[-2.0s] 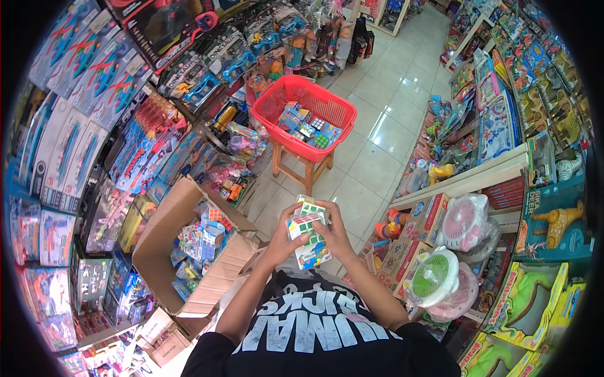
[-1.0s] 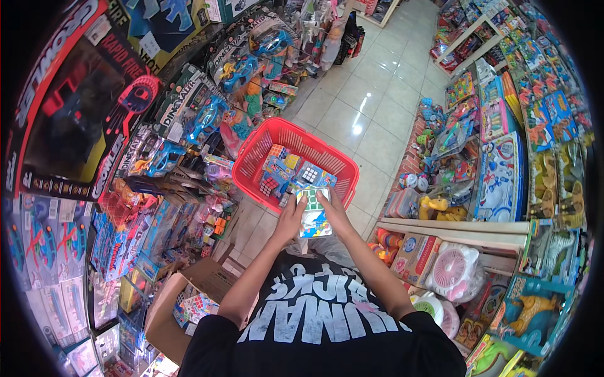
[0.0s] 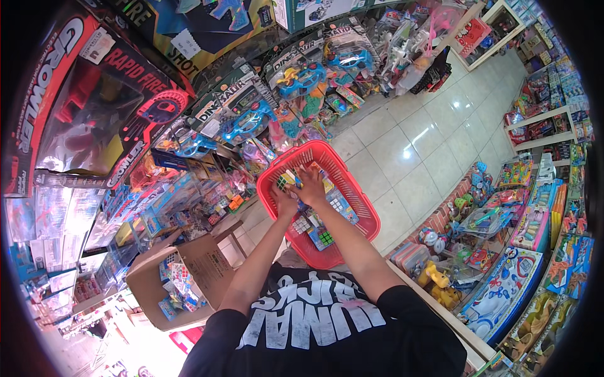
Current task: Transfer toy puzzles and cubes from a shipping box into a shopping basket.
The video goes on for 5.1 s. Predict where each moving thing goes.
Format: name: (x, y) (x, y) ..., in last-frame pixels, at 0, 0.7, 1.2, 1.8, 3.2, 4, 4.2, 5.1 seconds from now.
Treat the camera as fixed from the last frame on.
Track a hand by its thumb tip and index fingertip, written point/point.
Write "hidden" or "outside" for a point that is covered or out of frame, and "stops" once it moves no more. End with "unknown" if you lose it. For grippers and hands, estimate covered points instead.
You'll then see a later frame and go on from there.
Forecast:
pair of bagged bright puzzle cubes: hidden hidden hidden hidden (200, 253) (203, 257) (202, 261) (178, 285)
left hand: (289, 188)/(276, 180) (293, 205)/(287, 190) (279, 263)/(273, 258) (271, 297)/(269, 294) (181, 315)/(185, 312) (184, 271)/(180, 265) (188, 268)/(183, 261) (165, 305)/(157, 302)
right hand: (289, 188)/(300, 168) (316, 204)/(322, 190) (353, 279)/(355, 276) (337, 299)/(339, 296) (280, 279)/(281, 277) (206, 265)/(201, 252) (200, 272)/(197, 257) (175, 295)/(177, 285)

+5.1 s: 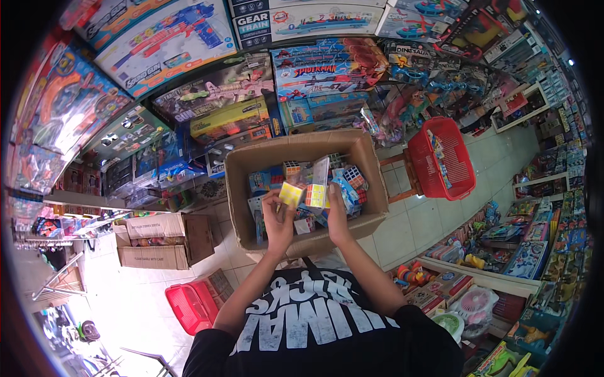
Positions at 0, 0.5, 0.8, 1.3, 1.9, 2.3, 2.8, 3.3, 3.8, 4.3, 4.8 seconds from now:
pair of bagged bright puzzle cubes: (306, 191) (322, 218) (343, 232) (397, 236) (431, 233) (443, 213) (444, 182) (444, 172) (438, 177) (434, 179) (441, 177)
left hand: (295, 205)/(282, 199) (310, 246)/(301, 234) (325, 246)/(319, 242) (397, 241)/(390, 222) (438, 235)/(431, 222) (450, 211)/(446, 199) (445, 170)/(442, 169) (444, 157)/(437, 164) (441, 169)/(436, 177) (435, 183)/(430, 185) (436, 180)/(439, 172)
right hand: (334, 188)/(326, 183) (341, 237)/(341, 218) (359, 258)/(370, 230) (414, 252)/(412, 239) (446, 241)/(441, 236) (456, 219)/(451, 217) (453, 185)/(452, 189) (455, 174)/(452, 179) (447, 173)/(446, 184) (442, 185)/(447, 183) (441, 188)/(443, 188)

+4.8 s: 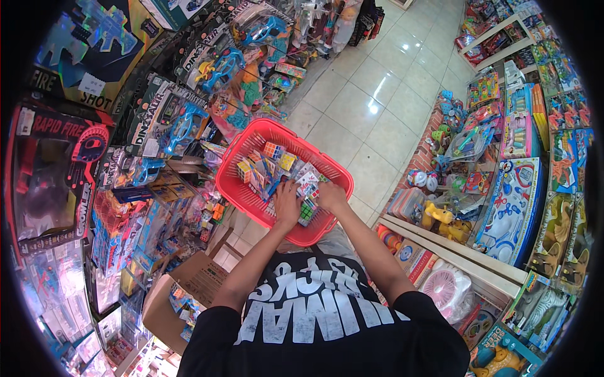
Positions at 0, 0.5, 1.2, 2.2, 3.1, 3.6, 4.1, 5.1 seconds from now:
left hand: (302, 197)/(299, 185) (289, 197)/(285, 191) (272, 251)/(270, 256) (281, 314)/(280, 315) (245, 319)/(245, 318) (241, 333)/(240, 332) (220, 327)/(223, 329) (145, 330)/(147, 325)
right hand: (316, 198)/(322, 192) (320, 198)/(324, 187) (342, 240)/(346, 243) (336, 251)/(340, 253) (319, 301)/(323, 300) (303, 306)/(305, 306) (306, 309)/(308, 306) (217, 325)/(218, 320)

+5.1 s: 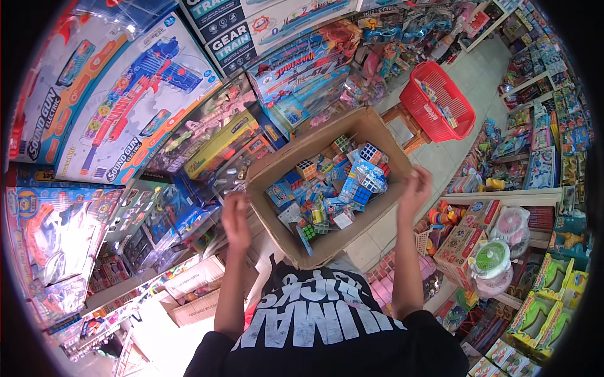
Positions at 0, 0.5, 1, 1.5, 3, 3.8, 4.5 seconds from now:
blue Magic cube pack: (282, 191) (283, 192) (282, 185) (299, 179) (282, 206) (271, 216) (300, 208)
blue Magic cube pack, white face: hidden hidden hidden hidden hidden (308, 198) (330, 227)
left hand: (241, 202)/(246, 198) (287, 176)/(298, 179) (275, 183)/(275, 181) (286, 182)/(290, 184) (280, 219)/(276, 210) (271, 225)/(268, 211) (304, 217)/(310, 205)
right hand: (409, 173)/(411, 167) (297, 186)/(297, 184) (281, 187)/(283, 188) (302, 188)/(310, 173) (301, 207)/(297, 206) (326, 227)/(320, 211) (348, 256)/(335, 242)

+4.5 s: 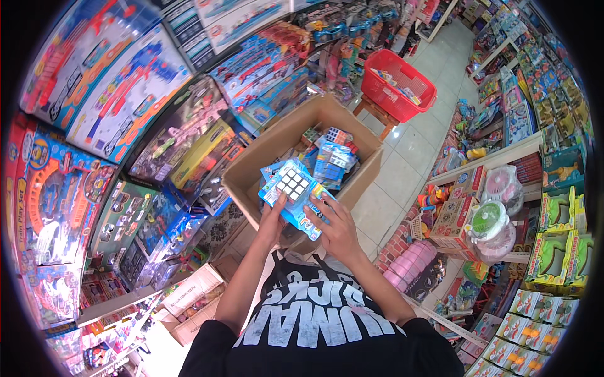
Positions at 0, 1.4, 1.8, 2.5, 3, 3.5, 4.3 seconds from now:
blue Magic cube pack: (275, 187) (416, 130) (411, 100) (392, 75) (383, 90) (388, 80) (388, 80)
blue Magic cube pack, white face: (302, 196) (446, 146) (442, 114) (412, 75) (395, 87) (409, 91) (409, 91)
left hand: (278, 193)/(284, 186) (419, 146)/(412, 138) (411, 111)/(403, 105) (402, 87)/(389, 83) (391, 103)/(374, 98) (389, 98)/(385, 89) (366, 173)/(359, 179)
right hand: (326, 225)/(308, 209) (452, 148)/(443, 145) (444, 115)/(440, 117) (409, 84)/(412, 78) (393, 88)/(394, 88) (399, 92)/(398, 89) (418, 174)/(419, 176)

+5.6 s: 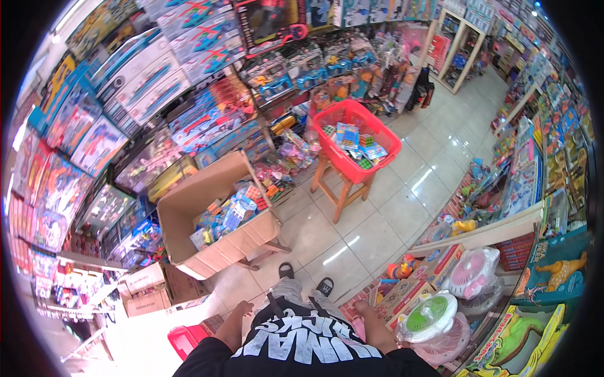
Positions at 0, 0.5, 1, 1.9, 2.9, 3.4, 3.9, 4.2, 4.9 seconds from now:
small bagged blue-edged puzzle cube: hidden hidden (203, 220) (203, 220) (200, 220) (198, 223) (201, 239) (207, 248) (274, 247)
left hand: (254, 303)/(253, 309) (246, 303)/(247, 304) (221, 313)/(223, 316) (197, 227)/(202, 226) (190, 216)/(189, 219) (183, 222)/(191, 225) (185, 243)/(186, 241) (188, 254)/(188, 243) (259, 250)/(260, 237)
right hand: (351, 304)/(352, 304) (341, 284)/(342, 285) (322, 297)/(325, 298) (215, 216)/(213, 210) (207, 221)/(214, 222) (207, 226)/(213, 219) (194, 237)/(202, 228) (202, 252)/(208, 229) (271, 252)/(285, 237)

